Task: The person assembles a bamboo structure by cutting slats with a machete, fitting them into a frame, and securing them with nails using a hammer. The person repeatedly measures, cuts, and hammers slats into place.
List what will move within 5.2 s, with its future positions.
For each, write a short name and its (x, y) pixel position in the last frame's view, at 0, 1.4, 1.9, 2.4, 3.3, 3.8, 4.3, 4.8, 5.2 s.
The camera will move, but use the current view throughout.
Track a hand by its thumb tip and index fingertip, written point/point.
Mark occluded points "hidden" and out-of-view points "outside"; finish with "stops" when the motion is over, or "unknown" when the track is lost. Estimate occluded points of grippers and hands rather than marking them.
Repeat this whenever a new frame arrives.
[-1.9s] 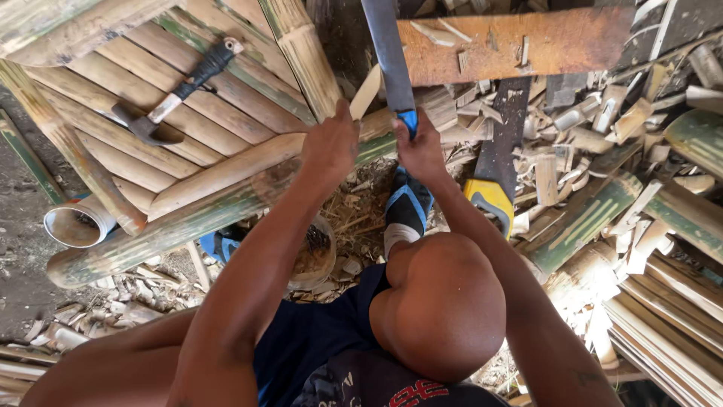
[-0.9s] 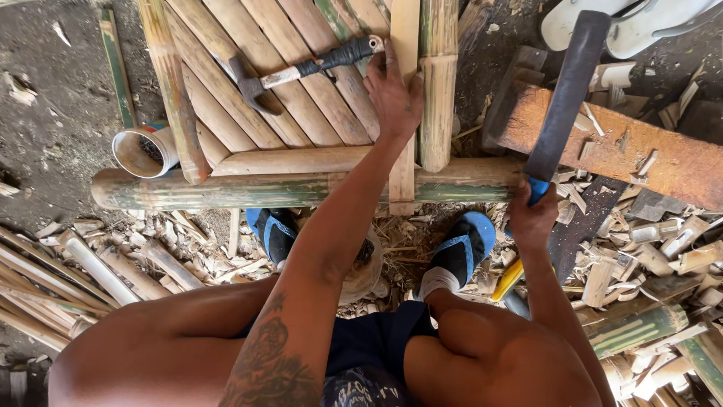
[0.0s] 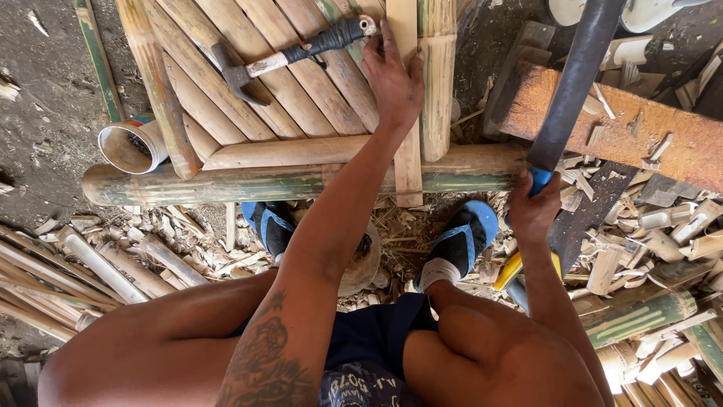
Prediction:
machete with blue handle: (574, 88) (480, 41) (238, 128) (187, 282) (169, 270) (158, 264) (196, 234) (230, 218) (238, 193)
pale pointed bamboo slat: (406, 90) (178, 136) (48, 361) outside outside stops
green-skinned bamboo slat: hidden hidden (140, 375) (140, 375) (140, 375) (141, 348) (158, 348) (185, 332) (186, 330)
left hand: (415, 55)/(382, 23) (289, 91)/(269, 65) (161, 258)/(144, 247) (228, 312)/(208, 306) (158, 336)/(136, 344) (143, 331)/(138, 330) (160, 334)/(149, 334) (223, 303)/(214, 279) (223, 304)/(213, 287)
right hand: (524, 169)/(529, 174) (499, 130)/(516, 114) (344, 184)/(352, 163) (247, 299)/(244, 274) (221, 287)/(224, 266) (212, 283)/(216, 262) (262, 261)/(268, 246) (295, 248)/(301, 231) (307, 228)/(320, 215)

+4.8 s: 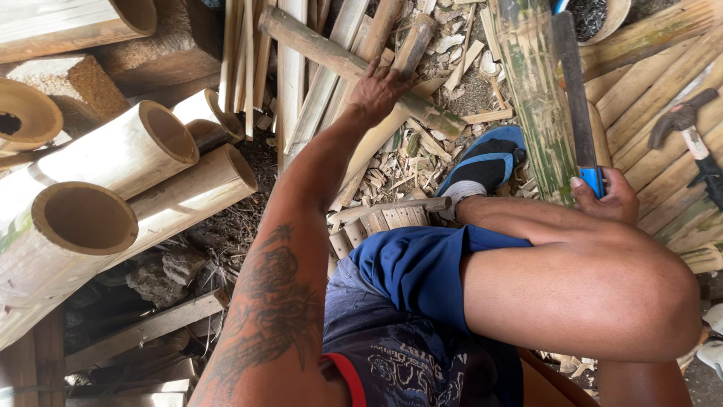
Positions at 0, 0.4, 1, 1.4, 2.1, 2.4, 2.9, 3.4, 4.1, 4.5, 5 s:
machete with blue handle: (577, 104) (608, 106) (698, 211) outside (602, 391) (599, 390) outside outside outside outside (641, 359)
green-skinned bamboo slat: (361, 71) (367, 72) (550, 26) (653, 2) (641, 295) (684, 309) outside outside outside outside outside
left hand: (390, 98)/(418, 81) (390, 99)/(408, 82) outside outside (674, 297)/(679, 277) (666, 332)/(688, 329) (676, 322)/(682, 321) (671, 321)/(673, 323) (678, 319)/(682, 324) (675, 314)/(680, 321) (675, 317)/(685, 326)
right hand: (574, 178)/(586, 176) (594, 182)/(606, 188) (691, 254)/(711, 262) (718, 342)/outside (550, 392)/(546, 391) (552, 381)/(545, 381) outside outside (646, 401)/outside (637, 394)/(641, 402) (608, 365)/(615, 374)

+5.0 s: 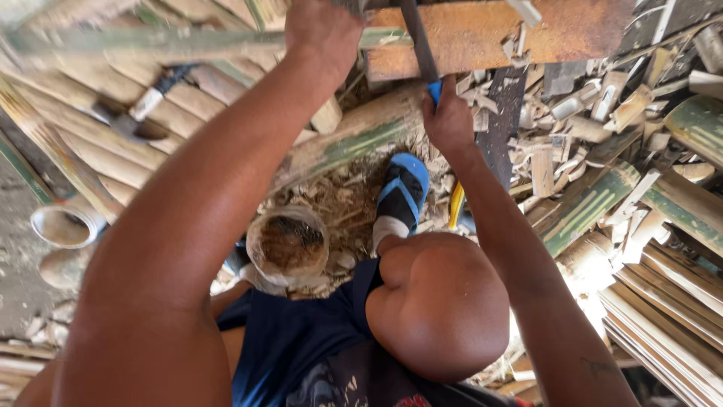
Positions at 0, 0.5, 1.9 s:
machete with blue handle: (420, 43) (416, 50) (414, 24)
green-skinned bamboo slat: (203, 45) (358, 81) (277, 88)
left hand: (324, 48)/(342, 21) (339, 107)/(338, 91) (255, 25)/(214, 2)
right hand: (432, 88)/(447, 75) (407, 99)/(408, 101) (402, 106)/(409, 108)

